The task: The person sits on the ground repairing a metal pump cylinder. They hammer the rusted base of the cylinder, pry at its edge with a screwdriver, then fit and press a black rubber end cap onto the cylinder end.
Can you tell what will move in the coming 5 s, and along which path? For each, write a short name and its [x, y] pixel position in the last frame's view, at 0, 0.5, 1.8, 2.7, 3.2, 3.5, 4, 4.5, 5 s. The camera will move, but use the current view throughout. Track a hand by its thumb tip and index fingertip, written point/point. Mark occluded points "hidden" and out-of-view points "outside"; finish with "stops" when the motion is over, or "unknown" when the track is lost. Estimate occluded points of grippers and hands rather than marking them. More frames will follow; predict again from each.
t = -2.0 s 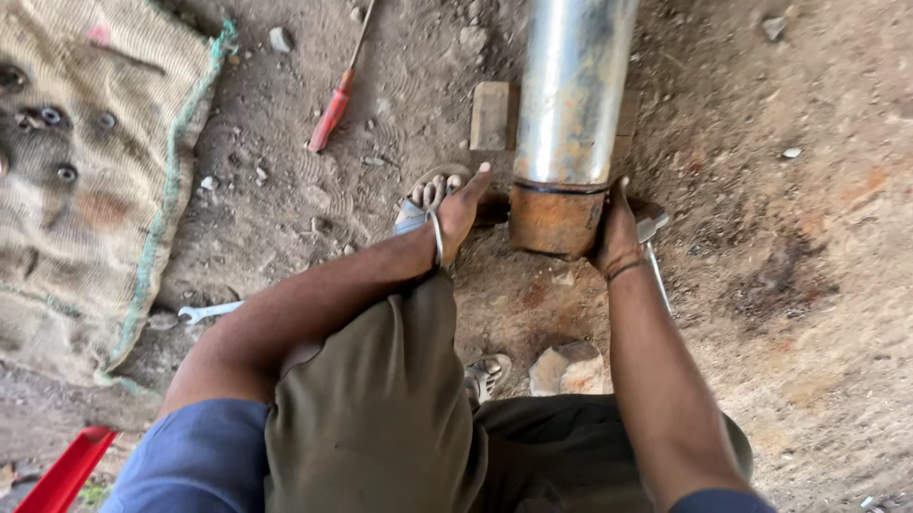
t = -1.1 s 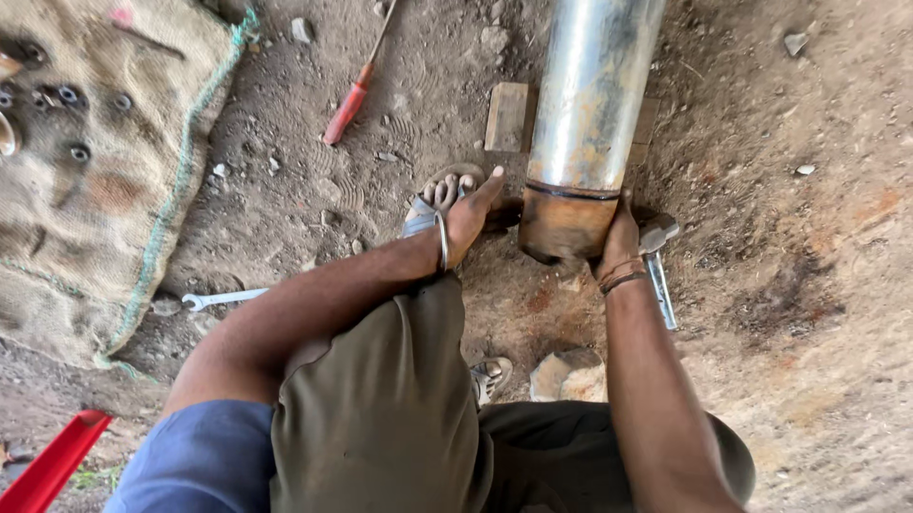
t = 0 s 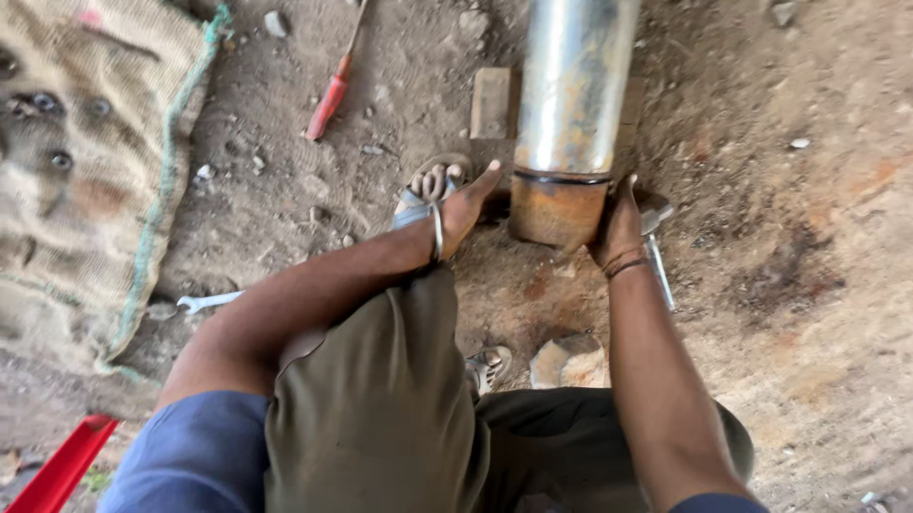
red-handled screwdriver: [344, 66] [344, 66] [344, 66] [344, 66] [351, 68] [376, 99] [750, 208] [692, 232] [697, 249]
left hand: [493, 168]/[513, 187] [498, 163]/[519, 190] [540, 219]/[517, 193] [525, 199]/[518, 186] [348, 133]/[328, 125] [385, 130]/[392, 154] [481, 143]/[486, 172] [472, 146]/[475, 170] [449, 144]/[454, 167]
right hand: [625, 172]/[593, 174] [638, 186]/[632, 193] [558, 212]/[579, 163] [545, 207]/[573, 166] [565, 191]/[595, 162] [504, 188]/[504, 151] [739, 202]/[710, 210] [722, 226]/[675, 245] [729, 233]/[692, 265]

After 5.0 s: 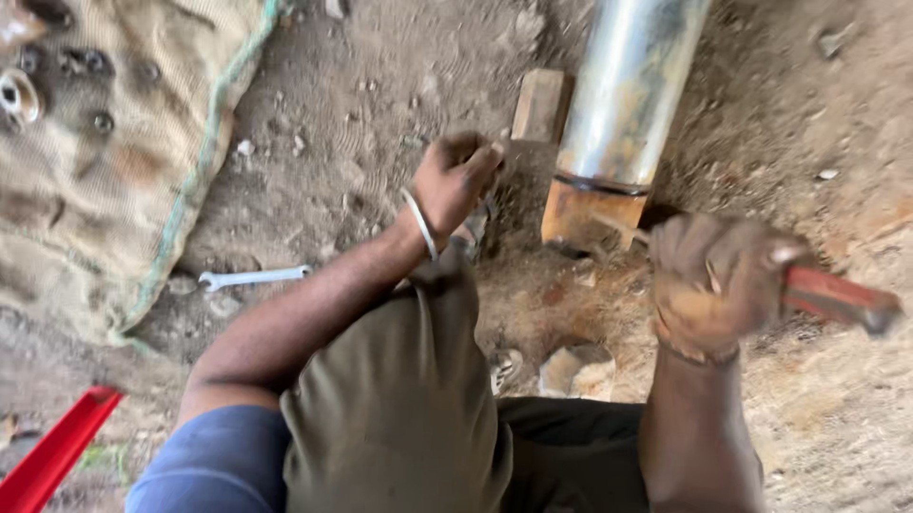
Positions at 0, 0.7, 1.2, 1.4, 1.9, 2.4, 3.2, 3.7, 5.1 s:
red-handled screwdriver: [742, 274] [767, 195] [727, 123] [715, 133] [703, 116] [694, 133] [714, 138] [731, 175] [672, 293]
left hand: [500, 146]/[500, 169] [512, 156]/[509, 179] [508, 153]/[508, 177] [509, 155]/[507, 179] [512, 151]/[513, 172] [506, 152]/[504, 174] [515, 154]/[516, 175] [514, 157]/[510, 179] [505, 171]/[504, 190]
right hand: [776, 261]/[733, 289] [823, 170]/[791, 166] [786, 58]/[749, 111] [737, 40]/[722, 93] [726, 23]/[704, 91] [700, 94]/[693, 137] [746, 98]/[719, 135] [739, 142]/[704, 181] [687, 285]/[682, 296]

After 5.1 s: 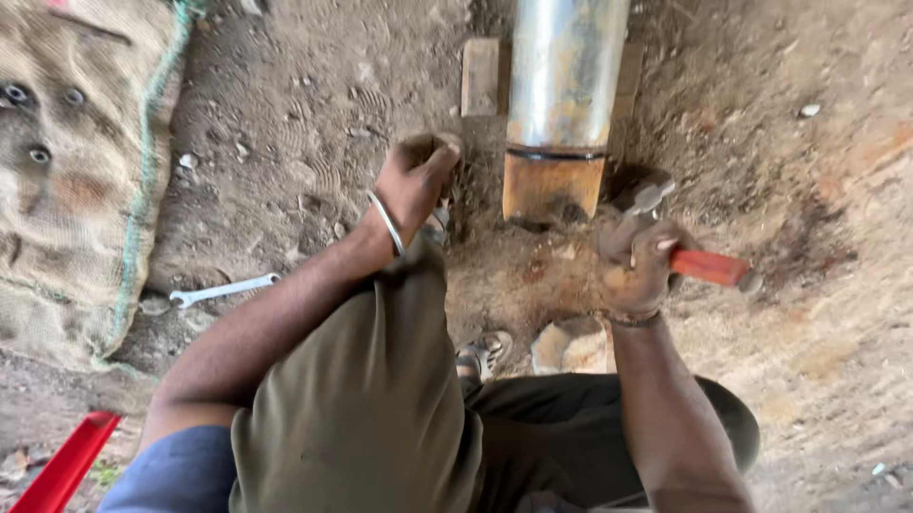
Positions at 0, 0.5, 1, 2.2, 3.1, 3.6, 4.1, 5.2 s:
red-handled screwdriver: [642, 254] [644, 263] [666, 289] [626, 287] stops
left hand: [451, 148]/[454, 168] [466, 161]/[465, 171] [455, 160]/[460, 174] [506, 163]/[511, 181] [494, 147]/[521, 175] [478, 147]/[501, 179] [460, 134]/[482, 160] [490, 176]/[489, 180]
right hand: [652, 243]/[649, 255] [635, 250]/[618, 261] [672, 273]/[642, 289] [540, 223]/[597, 172] [527, 215]/[612, 184] [541, 205]/[559, 173] [576, 190]/[574, 160] [557, 192]/[575, 153]

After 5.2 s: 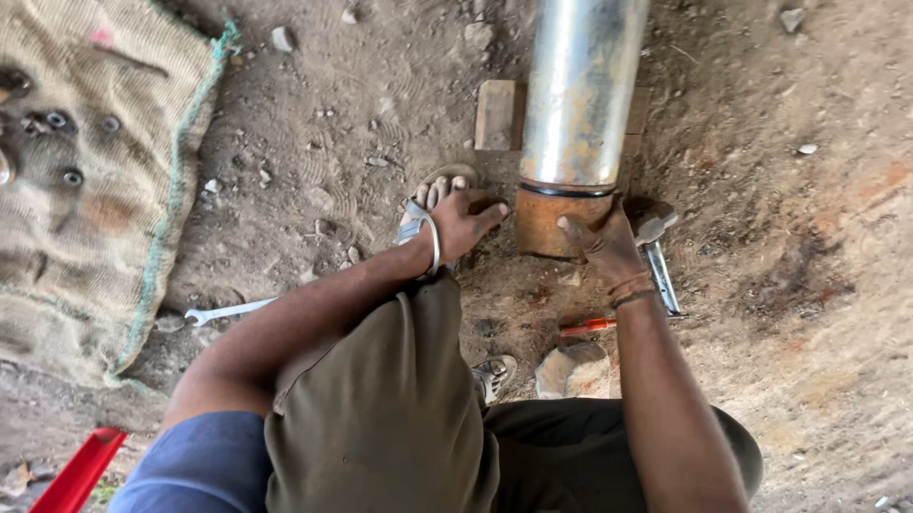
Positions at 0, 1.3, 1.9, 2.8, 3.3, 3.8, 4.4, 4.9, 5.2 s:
rusty metal end cap: [562, 225] [558, 223] [558, 226] [554, 228] [558, 224] [558, 227] [556, 244] [532, 267] [531, 278]
left hand: [500, 208]/[499, 210] [500, 176]/[510, 193] [512, 168]/[508, 179] [514, 169]/[524, 194] [507, 155]/[543, 188] [549, 212]/[537, 188] [551, 266]/[547, 204] [505, 308]/[524, 228] [496, 315]/[525, 229]
right hand: [564, 226]/[581, 186] [541, 216]/[574, 195] [582, 218]/[574, 182] [553, 225]/[582, 193] [531, 222]/[596, 203] [557, 226]/[572, 182] [530, 274]/[586, 218] [509, 306]/[572, 248] [540, 316]/[571, 255]

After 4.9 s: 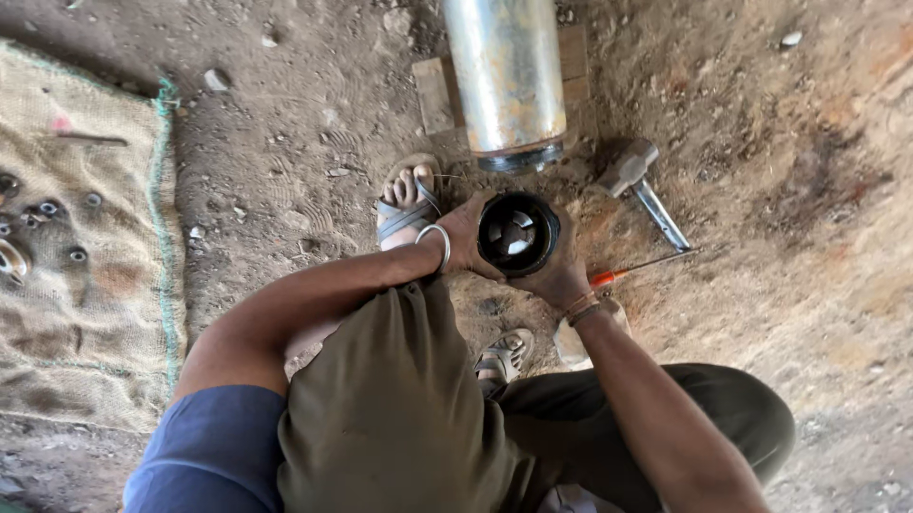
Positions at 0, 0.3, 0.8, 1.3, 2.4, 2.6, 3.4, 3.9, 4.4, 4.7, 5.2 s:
rusty metal end cap: [516, 235] [518, 247] [511, 256] [508, 256] [512, 259] [510, 255] [288, 193] [90, 314] [109, 329] [109, 329] hidden
left hand: [500, 281]/[502, 197] [491, 291]/[502, 198] [476, 289]/[493, 210] [488, 265]/[468, 232] [481, 254]/[450, 263] [478, 253]/[448, 259] [275, 226]/[288, 258] [131, 329]/[153, 335] [280, 265]/[298, 265] [309, 228]/[307, 230] [395, 114]/[402, 117]
right hand: [501, 279]/[549, 206] [534, 282]/[553, 214] [532, 271]/[524, 246] [524, 271]/[514, 251] [529, 274]/[548, 297] [535, 272]/[555, 293] [446, 212]/[455, 203] [620, 201]/[631, 203] [666, 199]/[675, 201] [697, 278]/[706, 273] [639, 333]/[645, 310]

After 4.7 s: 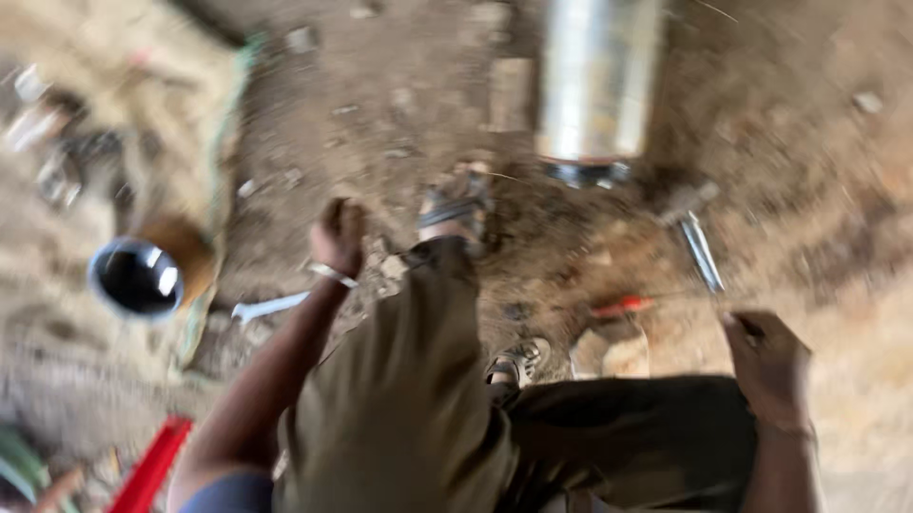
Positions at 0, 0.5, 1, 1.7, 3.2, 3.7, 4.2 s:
left hand: [356, 206]/[352, 207] [478, 110]/[483, 114] unknown
right hand: [732, 322]/[740, 318] [671, 366]/[678, 344] [665, 405]/[677, 371] [659, 395]/[677, 358] [663, 378]/[674, 333] stops

